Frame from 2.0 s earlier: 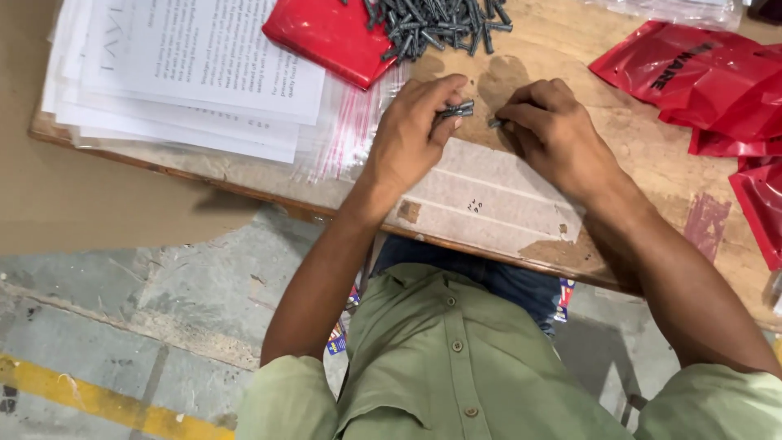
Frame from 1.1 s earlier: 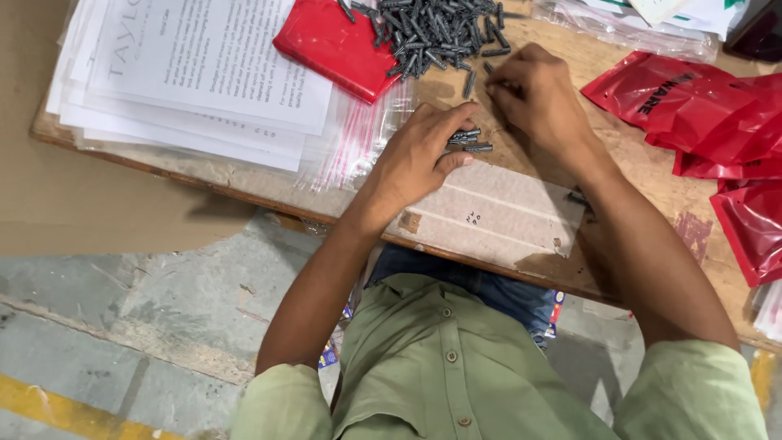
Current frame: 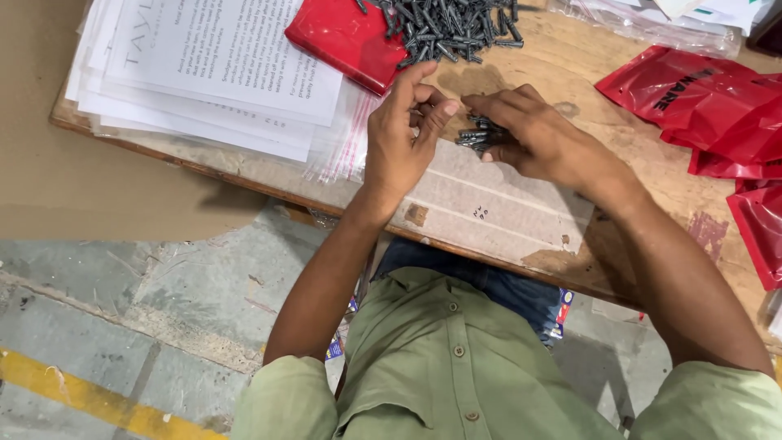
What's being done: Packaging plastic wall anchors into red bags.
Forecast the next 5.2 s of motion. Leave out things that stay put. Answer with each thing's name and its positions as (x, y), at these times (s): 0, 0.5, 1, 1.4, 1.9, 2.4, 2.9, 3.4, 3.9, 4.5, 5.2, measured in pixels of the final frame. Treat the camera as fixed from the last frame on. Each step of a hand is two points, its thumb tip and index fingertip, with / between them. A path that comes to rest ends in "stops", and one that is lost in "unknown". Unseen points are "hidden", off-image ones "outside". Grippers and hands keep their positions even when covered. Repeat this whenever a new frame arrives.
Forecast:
bunch of gray wall anchors: (477, 134) (478, 136) (559, 191) (559, 191) (559, 191) (559, 191) (559, 191) (545, 170) (566, 173) (626, 147) (662, 158)
left hand: (455, 105)/(435, 64) (453, 99)/(436, 62) (453, 96)/(440, 65) (450, 97)/(438, 68) (454, 102)/(440, 71) (463, 102)/(449, 67) (524, 168)/(534, 120) (489, 162)/(487, 128) (476, 166)/(475, 138) (549, 141)/(559, 115) (602, 164)/(595, 149)
right hand: (485, 162)/(465, 99) (480, 163)/(465, 109) (558, 156)/(537, 131) (511, 45)/(505, 9) (545, 120)/(525, 90) (554, 138)/(519, 112) (623, 222)/(627, 147) (543, 210)/(542, 159) (545, 181)/(562, 174) (639, 112)/(635, 151) (744, 107)/(721, 138)

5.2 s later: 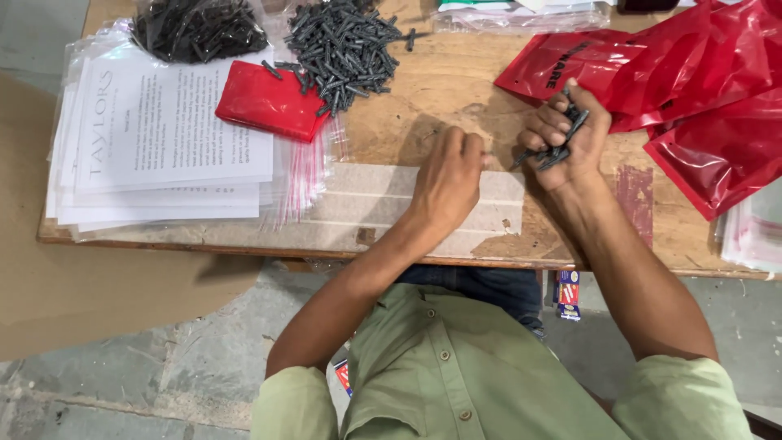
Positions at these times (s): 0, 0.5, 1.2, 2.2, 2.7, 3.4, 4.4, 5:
red plastic hardware bag: (272, 101) (272, 101) (272, 101) (246, 84) (168, 80) (421, 130) (447, 177) (390, 129)
bunch of gray wall anchors: (557, 137) (508, 147) (507, 147) (518, 143) (509, 144) (545, 167) (535, 177) (538, 186)
left hand: (488, 161)/(478, 150) (459, 135)/(471, 124) (472, 98)/(488, 68) (253, 119)/(246, 121) (136, 113)/(124, 109) (432, 149)/(421, 114) (454, 230)/(431, 237) (395, 186)/(419, 145)
right hand: (577, 81)/(571, 111) (549, 92)/(528, 120) (525, 118)/(491, 103) (539, 125)/(505, 101) (532, 126)/(496, 102) (578, 144)/(542, 118) (566, 158)/(535, 131) (569, 164)/(537, 139)

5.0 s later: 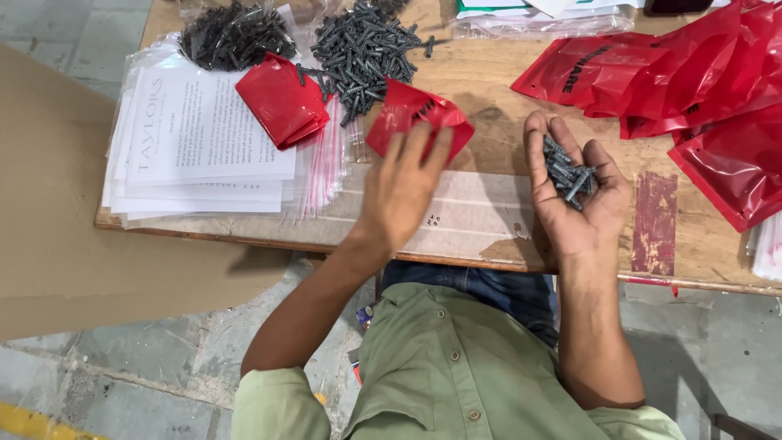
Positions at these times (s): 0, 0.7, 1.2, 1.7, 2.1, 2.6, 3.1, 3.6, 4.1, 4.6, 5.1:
red plastic hardware bag: (419, 122) (436, 138) (446, 132) (452, 136) (453, 145) (458, 137) (471, 133) (488, 119) (509, 121) (550, 141) (719, 143)
bunch of gray wall anchors: (567, 174) (520, 177) (513, 149) (516, 146) (512, 147) (508, 145) (512, 137) hidden hidden hidden hidden
left hand: (416, 168)/(439, 128) (481, 181)/(503, 128) (497, 165)/(507, 110) (501, 164)/(508, 109) (500, 165)/(502, 115) (501, 166)/(504, 115) (507, 169)/(509, 106) (495, 148)/(498, 86) (518, 167)/(480, 68) (568, 199)/(552, 126) (546, 234)/(559, 194)
right hand: (594, 145)/(559, 120) (541, 155)/(508, 140) (527, 124)/(507, 114) (532, 119)/(513, 112) (547, 106)/(509, 116) (541, 92)/(509, 104) (561, 76)/(516, 96) (608, 69)/(520, 92) (529, 161)/(531, 139) (516, 193)/(552, 133) (771, 151)/outside

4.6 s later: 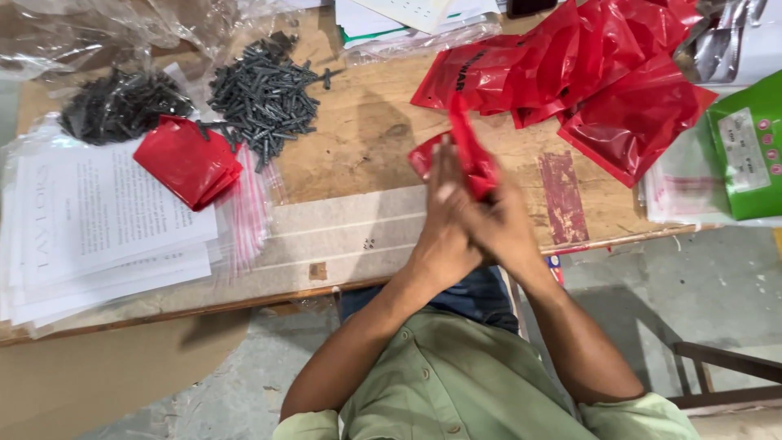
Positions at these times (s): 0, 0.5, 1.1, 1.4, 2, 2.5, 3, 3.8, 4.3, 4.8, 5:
red plastic hardware bag: (462, 156) (602, 132) (613, 130) (601, 147) stops
bunch of gray wall anchors: hidden hidden hidden hidden hidden (302, 175) (347, 212) (347, 210) (352, 214) (341, 209) (348, 213)
left hand: (487, 210)/(454, 147) (477, 246)/(478, 207) (466, 249)/(470, 224) (455, 248)/(459, 224) (292, 236)/(279, 217) (303, 236)/(292, 219) (344, 239)/(316, 203) (336, 240)/(336, 223) (340, 231)/(335, 212) (326, 228)/(322, 213) (322, 228)/(318, 215)
right hand: (439, 214)/(458, 152) (639, 134)/(693, 98) (625, 151)/(627, 128) (576, 163)/(571, 151) (345, 209)/(322, 170) (308, 199)/(284, 182) (365, 222)/(350, 175) (392, 204)/(367, 181) (377, 220)/(359, 190) (343, 213)/(338, 201) (366, 214)/(363, 202)

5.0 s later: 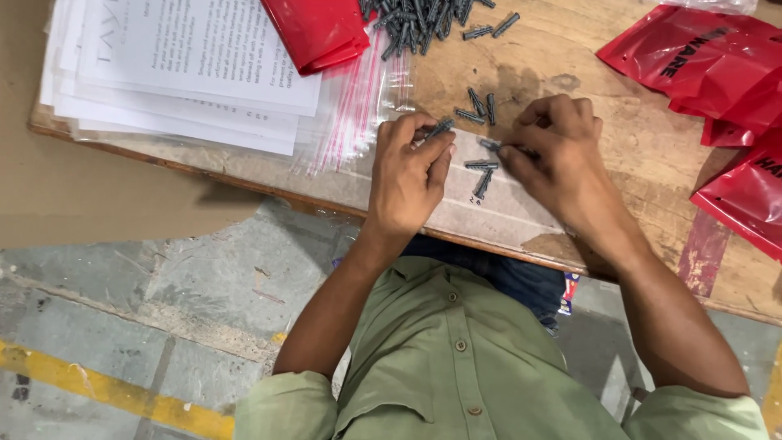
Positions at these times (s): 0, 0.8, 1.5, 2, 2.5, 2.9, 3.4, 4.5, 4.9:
bunch of gray wall anchors: (477, 144) (498, 143) (598, 176) (610, 174) (631, 172) (605, 183) stops
left hand: (450, 151)/(453, 133) (455, 145)/(455, 127) (452, 150)/(454, 132) (451, 149)/(451, 131) (450, 147)/(450, 131) (441, 149)/(440, 111) (433, 156)/(427, 109) (420, 159)/(418, 106) (423, 158)/(425, 105)
right hand: (506, 158)/(508, 142) (495, 185)/(497, 170) (679, 163)/(691, 135) (617, 191)/(640, 143) (610, 196)/(641, 140) (621, 192)/(650, 148) (490, 148)/(489, 92) (541, 191)/(499, 164) (654, 145)/(646, 105)

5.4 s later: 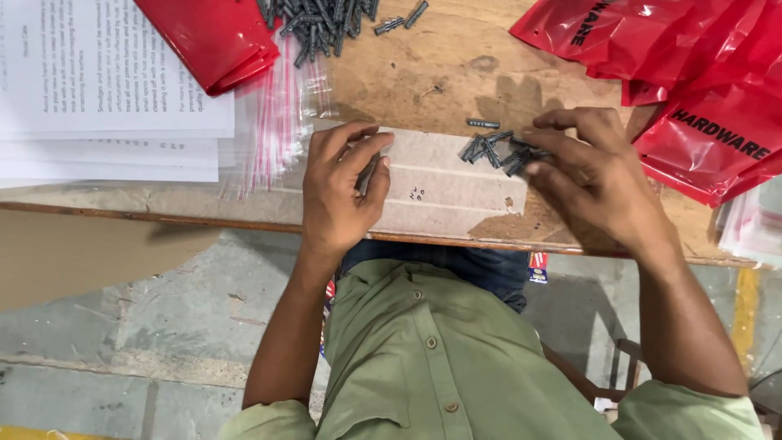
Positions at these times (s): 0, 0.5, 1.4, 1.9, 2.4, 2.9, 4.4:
right hand: (533, 174)/(528, 135) (502, 171)/(503, 99) (561, 149)/(567, 90) (586, 136)/(569, 77) (533, 173)/(539, 101) (552, 173)/(561, 110) (388, 30)/(398, 10)

